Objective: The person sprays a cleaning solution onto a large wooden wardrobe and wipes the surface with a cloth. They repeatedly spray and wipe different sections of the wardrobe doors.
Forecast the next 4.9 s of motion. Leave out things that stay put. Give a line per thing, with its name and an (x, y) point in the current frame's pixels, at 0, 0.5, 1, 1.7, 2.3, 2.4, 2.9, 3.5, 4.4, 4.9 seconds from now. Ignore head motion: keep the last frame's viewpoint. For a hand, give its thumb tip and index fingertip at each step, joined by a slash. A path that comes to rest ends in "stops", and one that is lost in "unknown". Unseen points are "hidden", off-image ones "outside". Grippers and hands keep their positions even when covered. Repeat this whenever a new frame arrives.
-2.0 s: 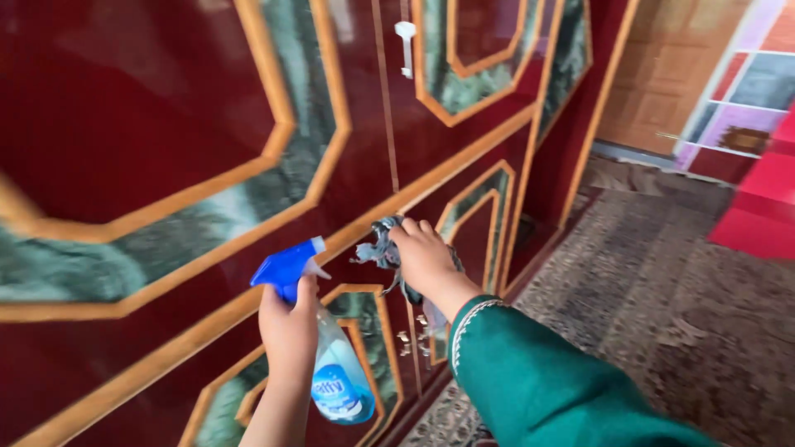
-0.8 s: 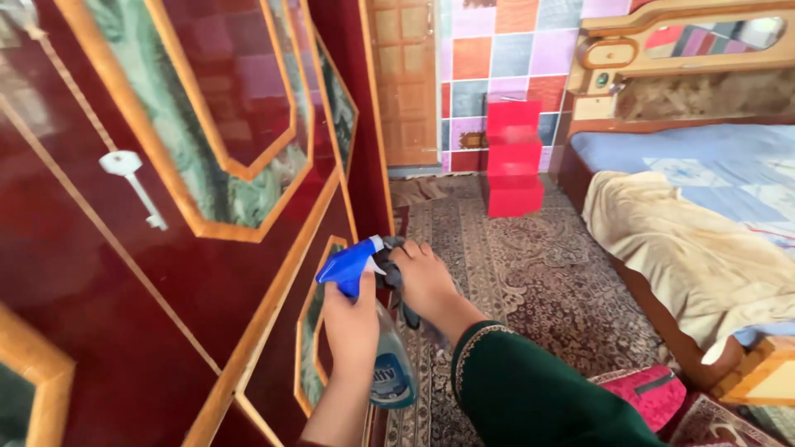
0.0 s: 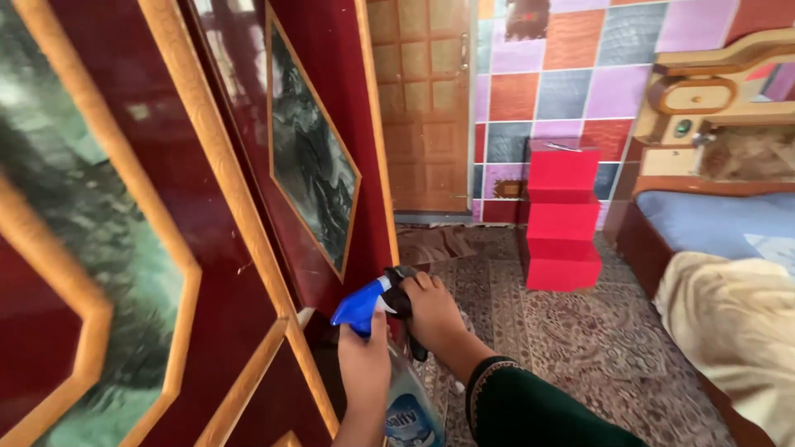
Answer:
spray bottle with blue trigger: (397, 385) (382, 298) (314, 325) outside hidden hidden hidden hidden hidden hidden
gray patterned cleaning cloth: (407, 304) (343, 173) (228, 201) outside outside outside outside hidden hidden hidden
left hand: (378, 310)/(375, 323) (351, 241)/(343, 243) (257, 286)/(257, 295) outside outside outside unknown
right hand: (406, 311)/(404, 290) (359, 194)/(356, 159) (250, 224)/(238, 186) outside outside outside unknown

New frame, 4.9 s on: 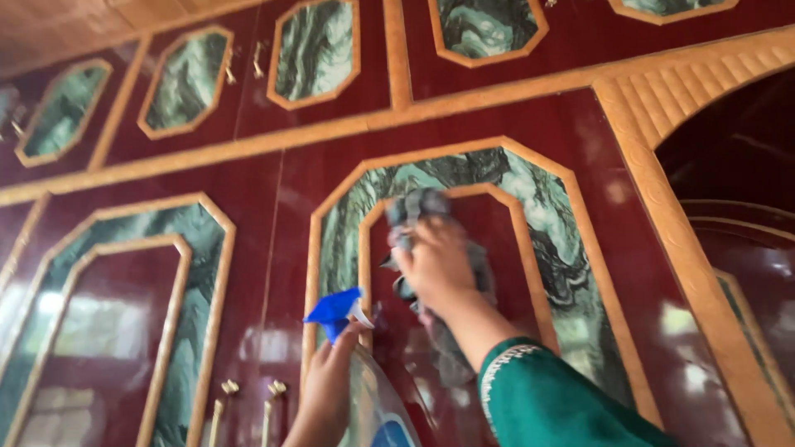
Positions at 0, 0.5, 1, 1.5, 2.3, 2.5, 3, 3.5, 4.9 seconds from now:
spray bottle with blue trigger: (369, 397) outside outside outside outside outside outside outside outside
gray patterned cleaning cloth: (435, 267) outside outside (495, 381) outside outside outside outside outside
left hand: (360, 325)/(369, 329) outside outside outside outside outside outside outside outside
right hand: (402, 241)/(399, 243) outside/(354, 433) outside (466, 376)/(464, 334) outside outside outside outside outside

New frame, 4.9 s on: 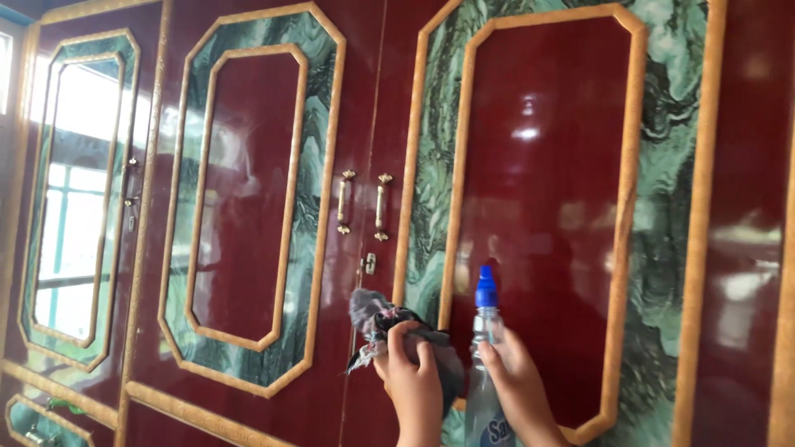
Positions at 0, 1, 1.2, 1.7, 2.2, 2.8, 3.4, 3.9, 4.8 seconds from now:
spray bottle with blue trigger: (488, 379) (454, 356) (480, 341) (591, 260) (611, 216) (589, 259) (575, 285) (588, 282) (576, 283)
gray patterned cleaning cloth: (400, 338) (395, 371) (441, 339) (473, 170) (479, 95) (519, 211) (493, 275) (467, 184) (500, 241)
left hand: (419, 343)/(416, 329) (392, 377)/(400, 366) (454, 358)/(462, 347) (492, 182)/(490, 150) (505, 92)/(503, 64) (557, 220)/(561, 203) (522, 289)/(532, 277) (489, 195)/(491, 165) (532, 256)/(538, 231)
right hand: (484, 345)/(484, 328) (441, 331)/(461, 316) (467, 336)/(492, 313) (566, 224)/(599, 201) (593, 175)/(629, 159) (558, 210)/(597, 179) (548, 247)/(576, 212) (554, 250)/(588, 214) (553, 246)/(579, 216)

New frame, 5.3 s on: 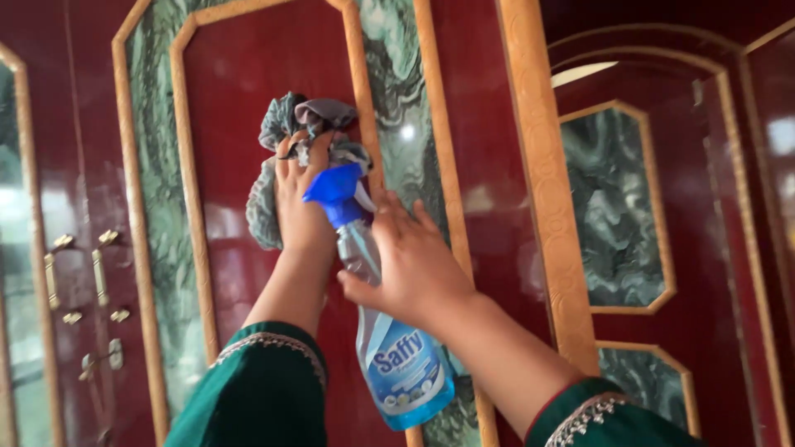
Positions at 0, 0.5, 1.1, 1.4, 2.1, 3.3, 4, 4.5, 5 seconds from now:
spray bottle with blue trigger: (383, 317) (385, 325) (385, 329) (381, 331) (362, 328) (511, 332) (479, 332) (567, 322) (641, 311)
gray patterned cleaning cloth: (298, 155) (304, 329) (315, 408) (240, 310) (220, 269) (366, 99) (397, 261) (428, 192) (466, 156)
left hand: (339, 165)/(330, 132) (353, 331)/(346, 302) (333, 430)/(338, 387) (266, 318)/(259, 276) (250, 281)/(241, 247) (402, 112)/(385, 59) (436, 300)/(425, 249) (460, 230)/(464, 168) (497, 187)/(504, 136)
right hand: (339, 283)/(379, 215) (334, 295)/(361, 233) (336, 299)/(360, 234) (335, 305)/(369, 246) (325, 298)/(367, 242) (474, 311)/(511, 280) (456, 316)/(490, 301) (520, 291)/(544, 258) (610, 266)/(587, 236)

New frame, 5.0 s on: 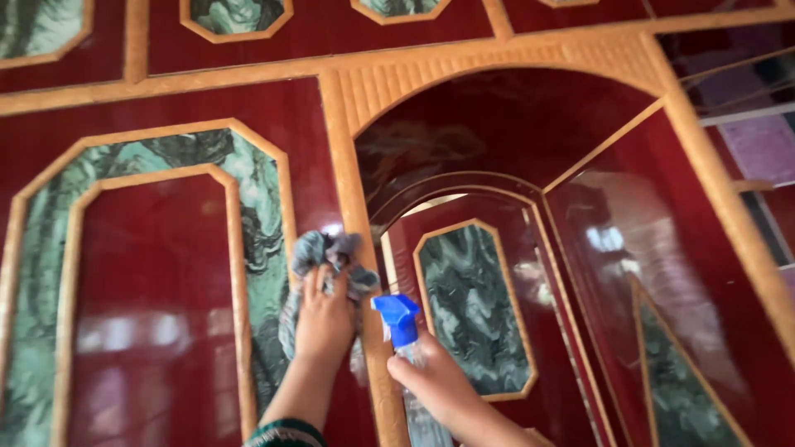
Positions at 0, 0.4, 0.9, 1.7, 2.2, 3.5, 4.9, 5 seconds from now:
spray bottle with blue trigger: (416, 391) (377, 385) (376, 367) (386, 361) (376, 330) (396, 341) outside outside
gray patterned cleaning cloth: (323, 279) (319, 398) (234, 369) (309, 290) (303, 226) (301, 199) (324, 438) outside
left hand: (347, 301)/(350, 265) (326, 427)/(343, 388) (260, 394)/(249, 357) (334, 306)/(324, 269) (331, 236)/(318, 206) (323, 206)/(314, 177) outside/(342, 427) outside
right hand: (393, 361)/(388, 340) (346, 324)/(345, 331) (347, 304)/(352, 303) (349, 318)/(359, 314) (349, 271)/(360, 277) (371, 309)/(380, 310) outside outside

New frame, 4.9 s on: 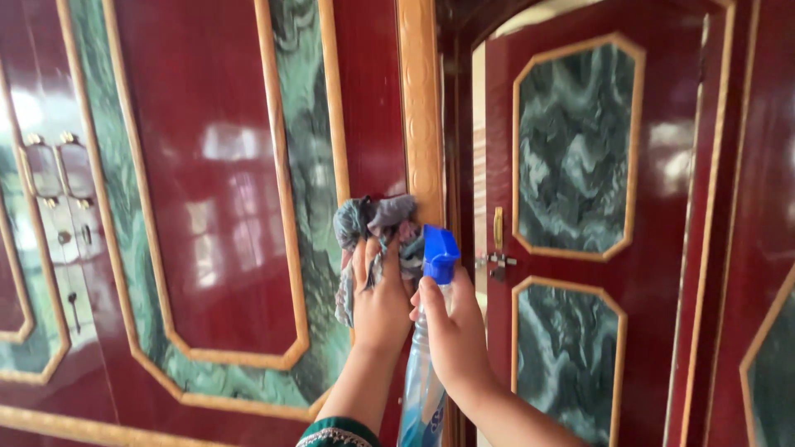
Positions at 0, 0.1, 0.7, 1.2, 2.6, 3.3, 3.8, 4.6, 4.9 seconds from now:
spray bottle with blue trigger: (426, 348) (426, 362) outside outside (302, 362) (283, 163) (327, 226) (337, 367) (340, 411)
gray patterned cleaning cloth: (375, 242) (378, 263) (378, 403) outside (360, 292) outside (377, 46) (399, 270) (403, 337)
left hand: (405, 272)/(394, 236) (419, 297)/(397, 258) (407, 432)/(402, 419) outside (298, 304)/(325, 285) (281, 119)/(291, 123) (324, 199)/(335, 190) unknown
right hand: (428, 280)/(423, 279) (427, 295)/(422, 295) (403, 429)/(409, 415) outside (380, 279)/(374, 248) outside (320, 74)/(344, 8) (346, 290)/(378, 241) (355, 357)/(386, 312)

